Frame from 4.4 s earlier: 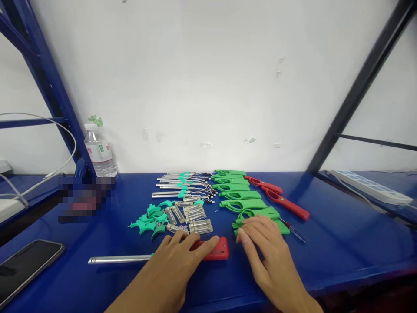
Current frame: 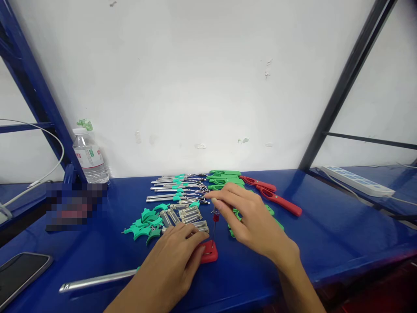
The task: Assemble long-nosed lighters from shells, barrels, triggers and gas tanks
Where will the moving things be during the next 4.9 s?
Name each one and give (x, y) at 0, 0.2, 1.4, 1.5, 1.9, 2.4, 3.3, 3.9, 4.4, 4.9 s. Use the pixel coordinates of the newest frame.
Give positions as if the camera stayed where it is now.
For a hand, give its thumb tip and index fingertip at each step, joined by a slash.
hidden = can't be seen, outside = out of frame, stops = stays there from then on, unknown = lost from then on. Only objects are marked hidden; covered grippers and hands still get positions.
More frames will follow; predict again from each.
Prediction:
red long-nosed lighter: (186, 258) (180, 259) (184, 266) stops
small screwdriver with clear and red handle: (216, 218) (217, 223) (221, 234) (221, 236) (221, 234) (221, 234) (222, 233) (223, 238) (221, 241) (222, 234)
left hand: (200, 245)/(212, 242) (208, 242)/(217, 249) (211, 247)/(219, 262) (212, 247)/(220, 260) (212, 248)/(219, 262) (213, 248)/(218, 257) (212, 248)/(220, 259) (213, 248)/(221, 262) (212, 248)/(220, 258) (211, 247)/(219, 257)
right hand: (214, 202)/(203, 201) (208, 209)/(207, 210) (215, 210)/(212, 232) (209, 221)/(219, 230) (213, 219)/(214, 229) (215, 212)/(214, 224) (216, 218)/(213, 227) (213, 231)/(226, 226) (211, 234)/(219, 230) (214, 219)/(213, 226)

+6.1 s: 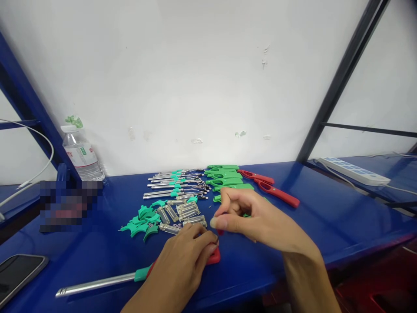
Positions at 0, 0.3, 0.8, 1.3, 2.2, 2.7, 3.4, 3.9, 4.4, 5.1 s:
red long-nosed lighter: (182, 263) (182, 263) (182, 264) (183, 263) (183, 259) (177, 261) (185, 232) (201, 196) (183, 206) (184, 203)
small screwdriver with clear and red handle: (220, 232) (222, 227) (224, 227) (219, 232) (221, 208) (221, 229) hidden hidden hidden hidden
left hand: (210, 242)/(217, 253) (211, 241)/(216, 255) (210, 241)/(217, 252) (209, 241)/(216, 252) (186, 263)/(197, 246) (141, 275)/(182, 250) (163, 234)/(180, 215) (159, 216)/(169, 194) (164, 210)/(169, 193) (180, 207)/(183, 186)
right hand: (209, 226)/(223, 221) (206, 221)/(222, 214) (205, 220)/(231, 213) (209, 223)/(217, 222) (218, 205)/(218, 206) (226, 244)/(217, 244) (199, 299)/(171, 233) (222, 232)/(196, 199) (195, 257)/(167, 223) (183, 260)/(185, 244)

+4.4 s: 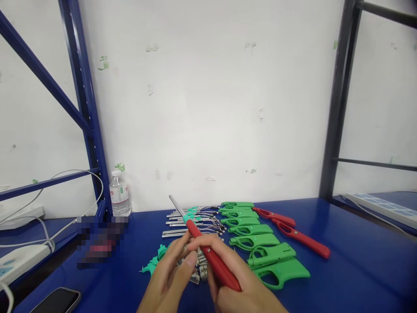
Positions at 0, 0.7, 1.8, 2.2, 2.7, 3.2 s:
red long-nosed lighter: (203, 244) (203, 242) (210, 239) (210, 239) (208, 236) (208, 233)
left hand: (188, 247)/(190, 232) (201, 245)/(201, 224) outside/(210, 236) outside/(211, 238) outside/(200, 230) (225, 296)/(192, 226)
right hand: (216, 299)/(193, 259) (204, 303)/(206, 286) (221, 285)/(204, 262) (220, 285)/(207, 265) (214, 277)/(201, 263) (212, 274)/(194, 243)

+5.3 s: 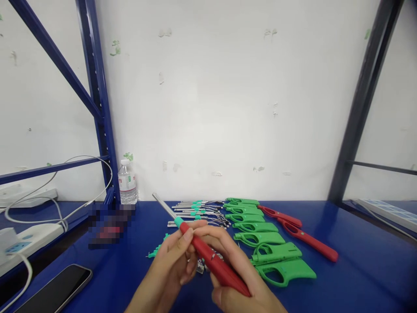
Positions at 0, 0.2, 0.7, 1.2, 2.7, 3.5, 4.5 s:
red long-nosed lighter: (197, 244) (214, 229) (215, 232) (215, 231) (368, 245) (358, 240) (358, 240)
red lighter shell half with open inner side: (309, 242) (309, 242) (309, 242) (309, 242) (309, 242) (304, 237) (259, 265)
red lighter shell cover half: (309, 239) (309, 239) (309, 239) (309, 239) (309, 239) (304, 234) (262, 261)
left hand: (196, 227)/(202, 222) (223, 262)/(206, 219) (240, 303)/(216, 237) (236, 287)/(217, 242) (197, 229)/(190, 228) (187, 230)/(184, 235) (226, 255)/(225, 253)
right hand: (208, 295)/(190, 234) (217, 273)/(206, 231) (227, 279)/(206, 238) (229, 276)/(205, 244) (369, 255)/(357, 249) (321, 249)/(321, 252) (300, 287)/(283, 265)

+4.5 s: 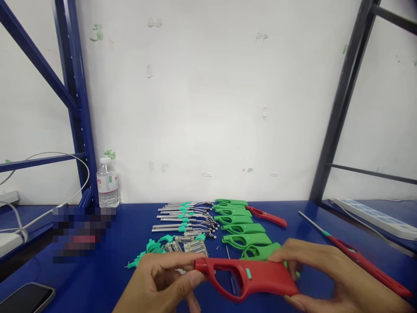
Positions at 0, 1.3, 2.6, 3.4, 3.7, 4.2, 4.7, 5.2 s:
red lighter shell half with open inner side: (246, 279) (195, 288) outside stops
red lighter shell cover half: (250, 274) (294, 241) (298, 249) stops
metal barrel with teal collar and wires: (182, 227) (182, 227) (183, 221) (171, 270) (181, 280) (181, 291) (175, 290) (172, 286)
left hand: (211, 264)/(211, 260) (161, 276)/(163, 283) (182, 224)/(182, 215) (162, 270)/(168, 269) (178, 284)/(187, 276) (181, 295)/(191, 294) (176, 293)/(185, 293) (175, 287)/(190, 281)
right hand: (286, 292)/(270, 269) (309, 252)/(311, 258) (304, 233)/(295, 222) (239, 258)/(224, 240) (196, 292)/(192, 278) (200, 290)/(200, 291) (199, 287)/(197, 287) (201, 284)/(199, 283)

